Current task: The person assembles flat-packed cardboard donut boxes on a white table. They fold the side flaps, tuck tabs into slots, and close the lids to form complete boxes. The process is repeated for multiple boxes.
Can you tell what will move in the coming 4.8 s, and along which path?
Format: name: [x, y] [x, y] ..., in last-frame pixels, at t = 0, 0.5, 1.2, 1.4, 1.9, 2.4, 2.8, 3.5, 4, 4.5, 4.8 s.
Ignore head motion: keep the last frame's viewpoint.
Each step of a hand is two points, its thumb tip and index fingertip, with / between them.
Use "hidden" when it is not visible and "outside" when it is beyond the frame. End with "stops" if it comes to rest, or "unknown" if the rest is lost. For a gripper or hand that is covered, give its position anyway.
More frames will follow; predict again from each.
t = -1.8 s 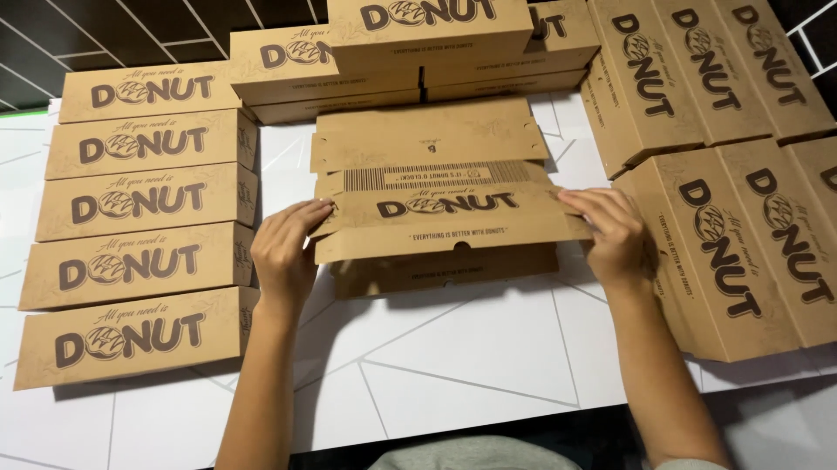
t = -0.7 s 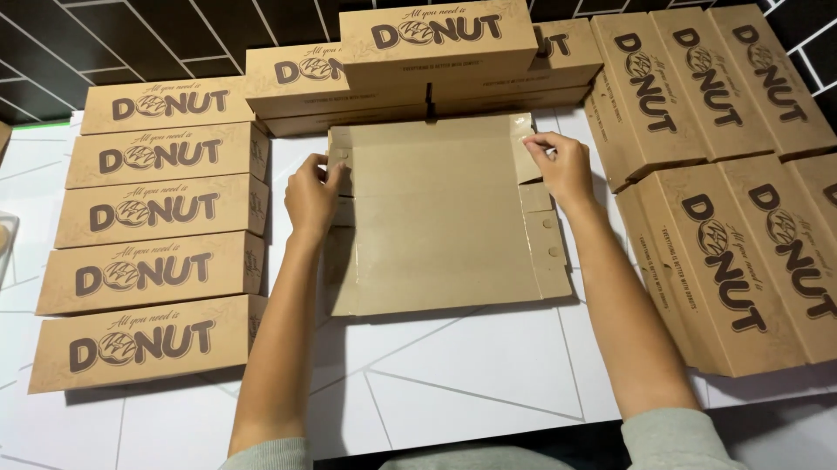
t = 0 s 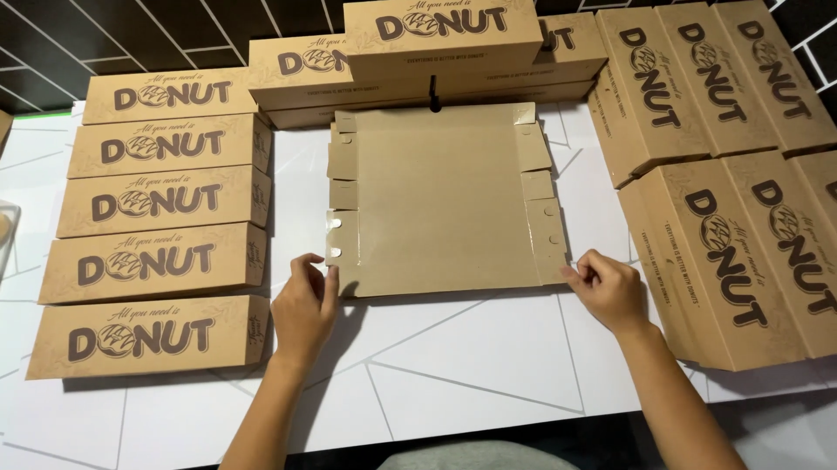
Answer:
brown cardboard donut box: [442, 200] [441, 197] [443, 184] [442, 185] [441, 174] [442, 173] [444, 171] [440, 175] stops
left hand: [334, 267]/[320, 262] [363, 277]/[356, 266] [366, 256]/[355, 245] [374, 271]/[355, 242] [365, 255]/[363, 251] [359, 259]/[365, 248] [380, 251]/[385, 233] [535, 240]/[544, 217] [535, 240]/[540, 209] [533, 240]/[537, 220] [534, 238]/[540, 220]
right hand: [563, 266]/[588, 282] [545, 260]/[552, 259] [542, 238]/[556, 239] [531, 245]/[546, 243] [547, 233]/[547, 227] [549, 231]/[547, 226] [549, 230]/[547, 225] [569, 222]/[583, 205] [557, 221]/[552, 212] stops

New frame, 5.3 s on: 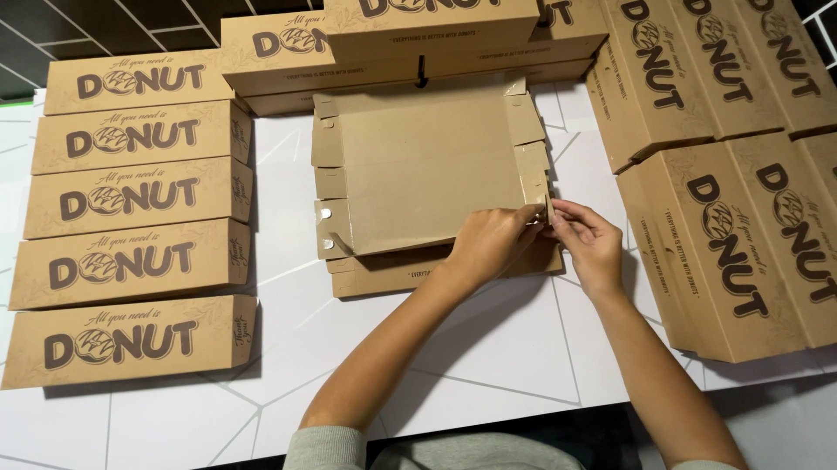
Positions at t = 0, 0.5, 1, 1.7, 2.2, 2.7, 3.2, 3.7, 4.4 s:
left hand: [531, 231]/[539, 211] [529, 231]/[536, 219] [495, 240]/[499, 220] [315, 235]/[316, 248] [334, 234]/[342, 242] stops
right hand: [551, 219]/[553, 201] [548, 218]/[545, 212] [554, 220]/[557, 202] [362, 266]/[338, 250] [361, 256]/[347, 235] [361, 259]/[344, 240] [362, 259]/[346, 234] [364, 256]/[349, 227] [362, 257]/[342, 236]

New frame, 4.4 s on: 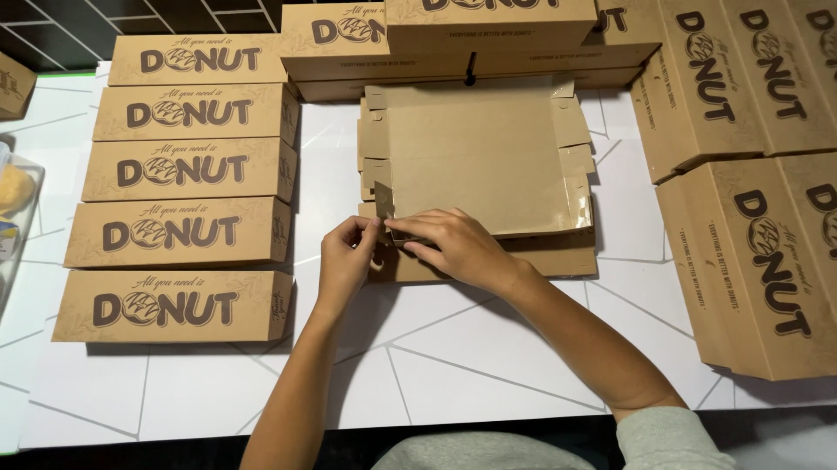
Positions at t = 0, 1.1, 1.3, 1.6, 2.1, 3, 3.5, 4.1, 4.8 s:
brown cardboard donut box: [472, 161] [472, 159] [474, 161] [476, 159] [474, 169] [477, 172] [474, 172] [487, 173] [486, 176]
left hand: [381, 220]/[388, 233] [390, 223]/[380, 226] [395, 229]/[384, 218] [391, 226]/[384, 212] [383, 226]/[376, 219] [396, 172]/[377, 173] [392, 162]/[373, 162] [415, 140]/[396, 143] [406, 147]/[396, 147]
right hand: [406, 246]/[387, 223] [424, 236]/[413, 223] [525, 199]/[526, 183] [584, 213]/[599, 199] [567, 221]/[575, 215] [558, 165]/[573, 165] [546, 152]/[569, 149] [581, 136]/[582, 124] [564, 137]/[559, 150]

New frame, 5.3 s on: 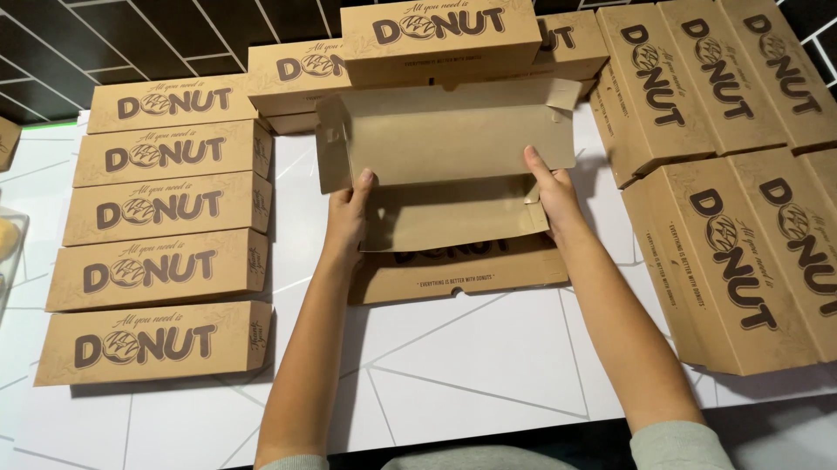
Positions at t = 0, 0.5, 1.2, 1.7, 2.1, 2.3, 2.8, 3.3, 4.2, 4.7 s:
brown cardboard donut box: [449, 176] [445, 171] [430, 168] [412, 164] [401, 164] [400, 164] [401, 162] [399, 164] [406, 162] [421, 166]
left hand: [368, 177]/[371, 186] [355, 164]/[354, 169] [342, 168]/[335, 177] [381, 169]/[386, 160] [494, 188]/[489, 176] [487, 188]/[486, 181] [480, 189]/[481, 187] [484, 189]/[480, 191] [491, 203]/[494, 187] [408, 183]/[412, 176]
right hand: [540, 157]/[539, 169] [529, 157]/[526, 167] [513, 164]/[516, 159] [499, 172]/[503, 162] [485, 177]/[492, 169] [488, 176]/[492, 171] [498, 177]/[504, 176] [493, 176]/[500, 171] [503, 175]/[505, 168] [507, 180]/[517, 159]

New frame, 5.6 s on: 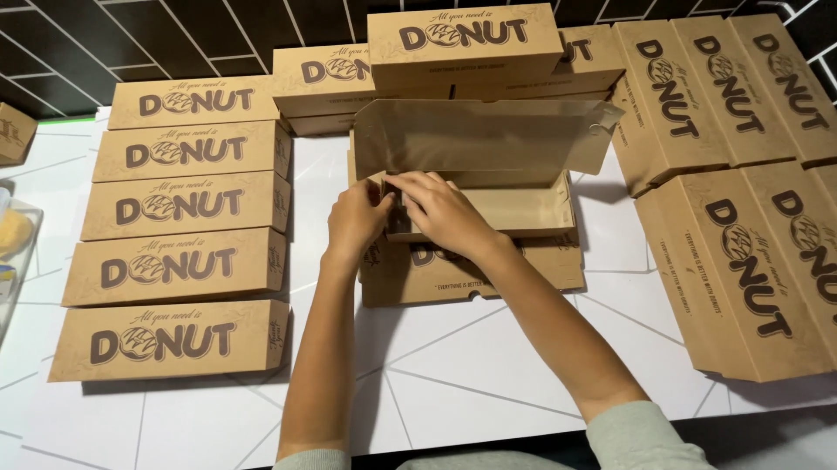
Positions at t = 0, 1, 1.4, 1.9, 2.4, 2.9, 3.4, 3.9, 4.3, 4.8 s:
brown cardboard donut box: [480, 174] [479, 204] [477, 205] [479, 200] [472, 166] [468, 173] [469, 175] [463, 176] [409, 201] [386, 201]
left hand: [393, 199]/[379, 196] [384, 191]/[380, 189] [382, 198]/[382, 197] [390, 204]/[372, 181] [380, 188]/[376, 192] [368, 198]/[369, 202] [363, 203]/[362, 201] [384, 193]/[366, 187] [498, 210]/[484, 203] [478, 204]/[470, 214]
right hand: [411, 201]/[390, 181] [400, 193]/[403, 182] [401, 192]/[406, 182] [431, 191]/[438, 182] [582, 133]/[606, 96] [586, 134]/[579, 135] [585, 126]/[588, 121] [570, 137]/[585, 127] [500, 181]/[499, 172] [472, 196]/[470, 185]

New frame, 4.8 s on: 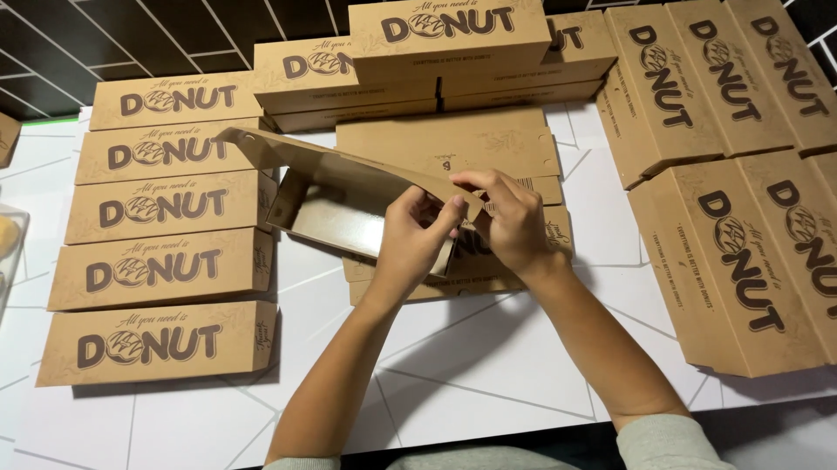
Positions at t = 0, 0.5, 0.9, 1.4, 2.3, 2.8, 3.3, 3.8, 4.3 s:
brown cardboard donut box: [366, 200] [371, 192] [364, 184] [363, 186] [361, 186] [362, 185] [358, 179] [371, 182] [459, 177]
left hand: [460, 201]/[454, 210] [447, 206]/[444, 208] [457, 200]/[446, 195] [456, 198]/[450, 197] [456, 197]/[454, 197] [456, 194]/[454, 191] [455, 191]/[451, 185] [469, 200]/[476, 182] [343, 177]/[348, 157]
right hand: [453, 193]/[451, 181] [461, 194]/[467, 184] [480, 184]/[479, 176] [473, 193]/[472, 184] [471, 195]/[471, 183] [468, 198]/[469, 185] [473, 193]/[465, 180] [483, 191]/[500, 192] [571, 131]/[583, 134]

